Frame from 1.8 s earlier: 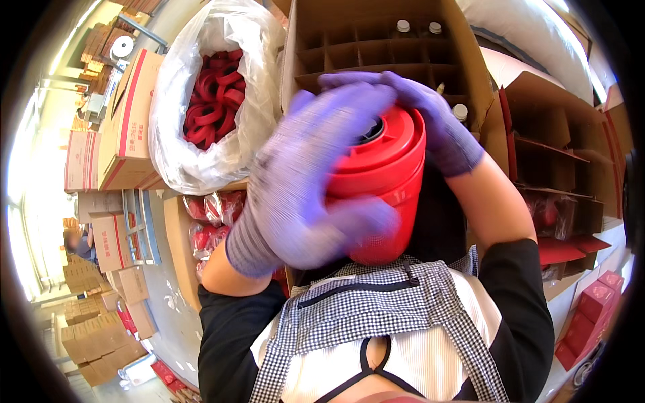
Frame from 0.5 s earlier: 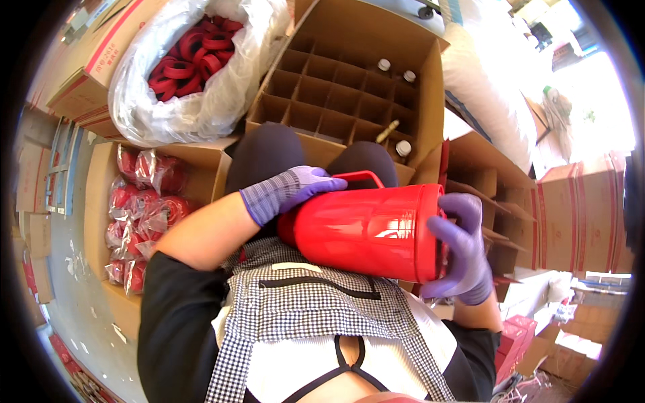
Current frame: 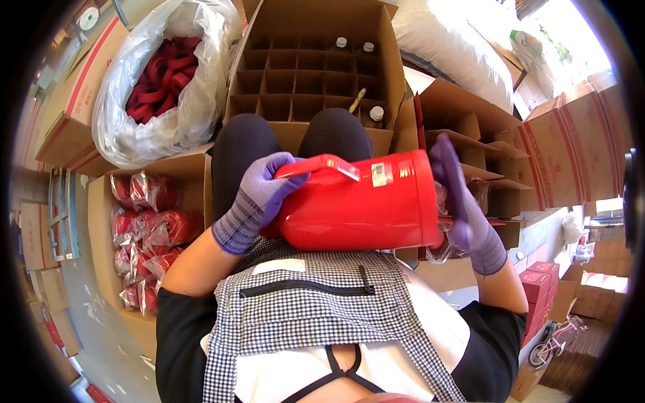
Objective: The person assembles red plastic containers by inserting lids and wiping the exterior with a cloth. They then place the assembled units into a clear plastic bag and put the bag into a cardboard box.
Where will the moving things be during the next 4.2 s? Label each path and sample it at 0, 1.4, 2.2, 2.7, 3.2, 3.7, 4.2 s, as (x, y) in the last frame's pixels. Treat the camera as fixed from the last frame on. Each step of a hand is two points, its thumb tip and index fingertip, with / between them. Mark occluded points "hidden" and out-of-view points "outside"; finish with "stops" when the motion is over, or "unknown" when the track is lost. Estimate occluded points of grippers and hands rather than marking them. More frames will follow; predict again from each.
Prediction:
red thermos with handle: (355, 204) (329, 206) (330, 202) (345, 220) (338, 210) (346, 222) (321, 150)
yellow-handled pronged tool: (357, 101) (357, 101) (433, 113) (417, 232) (413, 191) (418, 254) (421, 96)
left hand: (308, 174)/(303, 178) (277, 171)/(278, 176) (281, 146)/(290, 148) (323, 159)/(332, 166) (289, 162)/(293, 162) (308, 160)/(314, 163) (257, 155)/(256, 155)
right hand: (443, 209)/(441, 141) (380, 224)/(350, 134) (399, 117)/(383, 99) (440, 212)/(412, 204) (416, 205)/(414, 204) (423, 238)/(407, 226) (408, 102)/(398, 98)

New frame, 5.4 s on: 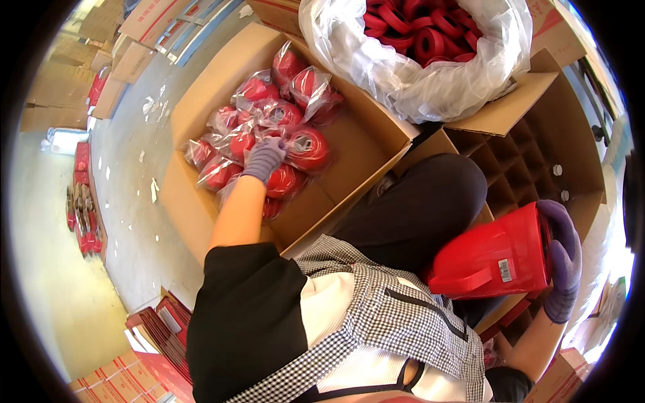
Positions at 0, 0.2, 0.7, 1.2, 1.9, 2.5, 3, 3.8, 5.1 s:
red thermos with handle: (494, 257) (492, 255) (493, 259) (493, 259) (493, 259) (493, 259) (482, 237) (565, 303) (503, 322)
clear plastic bag: (300, 147) (273, 136) (307, 118) (404, 92) (560, 149) (536, 263) (505, 234) (561, 324) (522, 322)
left hand: (287, 149)/(277, 146) (260, 126)/(258, 128) (327, 56)/(304, 71) (395, 44)/outside (588, 89)/(576, 74) (443, 309)/(449, 306) (374, 286)/(391, 281) (404, 176)/(412, 158) (451, 266)/(456, 262)
right hand: (555, 248)/(544, 208) (551, 238)/(543, 200) (417, 201)/(407, 155) (412, 33)/(404, 41) (583, 174)/(592, 161) (497, 361)/(503, 357) (430, 341)/(437, 332) (531, 357)/(537, 352) (515, 334)/(522, 319)

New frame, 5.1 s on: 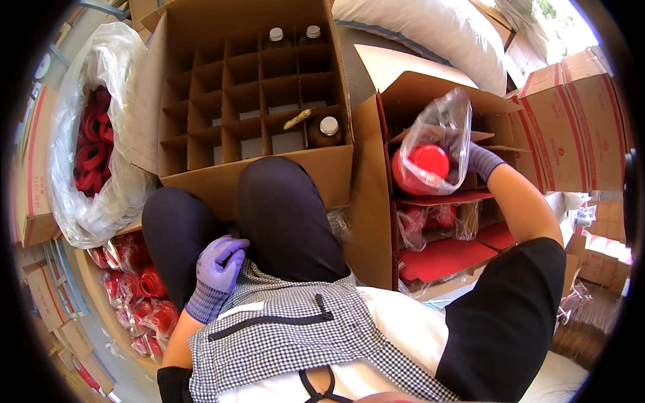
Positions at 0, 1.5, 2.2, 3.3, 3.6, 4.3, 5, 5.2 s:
red thermos with handle: (152, 282) (152, 282) (167, 273) (119, 273) (115, 290) (135, 218) (169, 278) (167, 305)
silver glass liner with white stopper: (276, 39) (276, 39) (276, 39) (285, 35) (287, 34) (173, 171) (274, 278) (307, 271)
left hand: (240, 255)/(243, 245) (258, 256)/(258, 244) (162, 280)/(149, 272) (115, 252)/(128, 235) (122, 249)/(131, 244) (126, 187)/(135, 164) (110, 272)/(122, 251) (120, 315)/(119, 288)
right hand: (442, 163)/(431, 144) (409, 177)/(403, 150) (334, 208)/(317, 186) (279, 25)/(297, 17) (279, 44)/(287, 31) (260, 196)/(261, 183) (328, 278)/(311, 201) (364, 284)/(360, 228)

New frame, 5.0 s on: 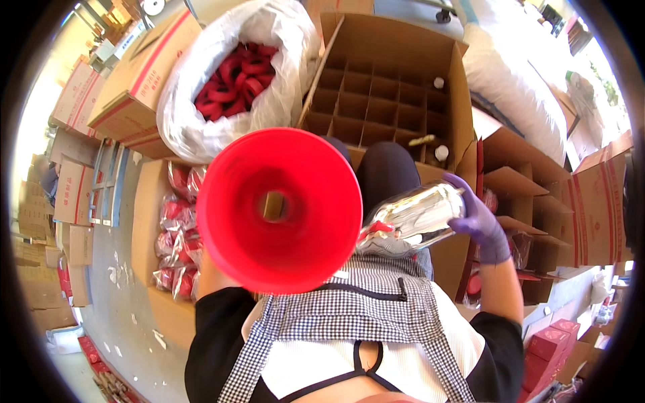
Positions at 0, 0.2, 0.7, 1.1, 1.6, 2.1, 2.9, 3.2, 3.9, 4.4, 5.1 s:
red thermos with handle: (279, 210) (284, 220) (373, 230) (425, 217) (489, 250) (465, 214) (470, 226) (438, 223) (420, 230) (426, 237) (385, 161)
silver glass liner with white stopper: (413, 217) (420, 236) (402, 226) (383, 215) (456, 273) (438, 218) (450, 221) (387, 212) hidden hidden hidden
small red cup cap: (226, 196) (226, 196) (226, 196) (226, 196) (226, 196) (226, 196) (235, 187) (329, 175) (366, 206) (388, 228) (345, 232)
left hand: (225, 172)/(246, 164) (237, 198)/(243, 181) (316, 218)/(311, 184) (377, 249)/(357, 169) (413, 308)/(433, 231) (308, 180)/(297, 152) (246, 196)/(231, 186) (327, 208)/(307, 161) (362, 218)/(358, 170) (367, 252)/(372, 183) (354, 246)/(350, 218)
right hand: (452, 223)/(443, 178) (462, 251)/(459, 219) (426, 261)/(439, 207) (436, 232)/(448, 195) (433, 207)/(445, 176) (440, 203)/(450, 178) (453, 214)/(462, 193) (453, 224)/(461, 205) (449, 242)/(454, 225) (454, 242)/(455, 227) (409, 120)/(406, 121)

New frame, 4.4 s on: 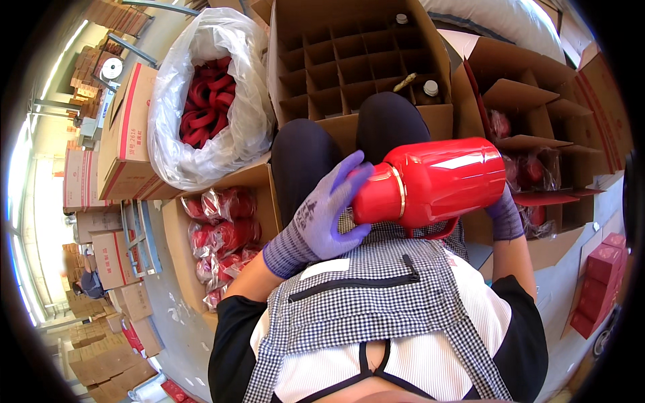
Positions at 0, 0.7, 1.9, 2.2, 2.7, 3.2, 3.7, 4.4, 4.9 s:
red thermos with handle: (441, 182) (372, 118) (379, 160) (379, 160) (379, 160) (377, 205) (364, 187) (359, 173) (364, 168)
small red cup cap: (374, 194) (358, 202) hidden hidden hidden hidden hidden hidden hidden
red threaded base ring: hidden hidden (233, 68) (256, 55) (280, 47) (315, 72) (333, 97) (320, 86) (313, 84)
black round plug: hidden hidden (227, 64) (280, 44) (293, 43) (301, 64) (329, 88) (321, 80) (311, 79)
left hand: (366, 224)/(346, 151) (359, 218)/(343, 192) (228, 92)/(219, 82) (247, 67)/(263, 43) (272, 59)/(280, 40) (300, 144)/(314, 56) (330, 161)/(349, 96) (323, 141)/(307, 87) (263, 86)/(318, 70)
right hand: (473, 180)/(469, 163) (364, 69)/(363, 72) (275, 66)/(230, 46) (276, 55)/(271, 43) (310, 63)/(305, 35) (372, 35)/(356, 53) (368, 79)/(331, 64) (343, 60)/(332, 75) (350, 87)/(334, 65)

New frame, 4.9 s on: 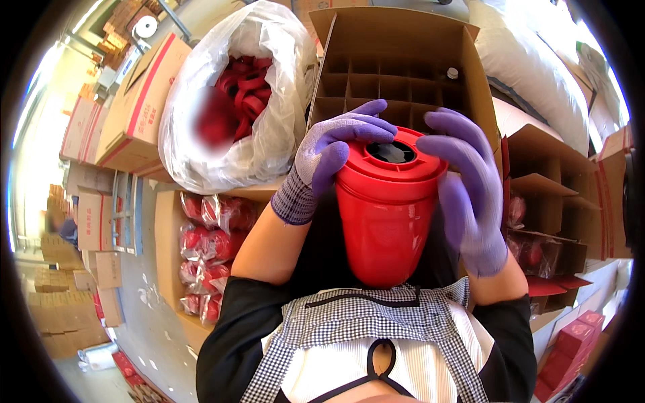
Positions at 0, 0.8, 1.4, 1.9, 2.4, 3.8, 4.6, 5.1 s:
red thermos with handle: (385, 224) (386, 264) (393, 243) (392, 234) (386, 235) (439, 259) (452, 230) (430, 228)
red threaded base ring: (391, 159) (391, 191) (400, 170) (402, 157) (407, 158) (505, 267) (519, 286) (507, 287)
black round plug: (391, 152) (394, 184) (403, 163) (407, 151) (410, 152) hidden hidden hidden
left hand: (342, 149)/(391, 132) (360, 257)/(378, 179) (360, 230)/(385, 162) (361, 218)/(388, 152) (385, 212)/(395, 150) (407, 217)/(396, 208) (403, 211)/(403, 205) (360, 219)/(366, 209)
right hand: (432, 183)/(420, 145) (406, 266)/(414, 183) (430, 222)/(427, 135) (453, 140)/(427, 135) (452, 139)/(413, 133) (496, 321)/(509, 214) (487, 345)/(516, 254) (489, 336)/(529, 235)

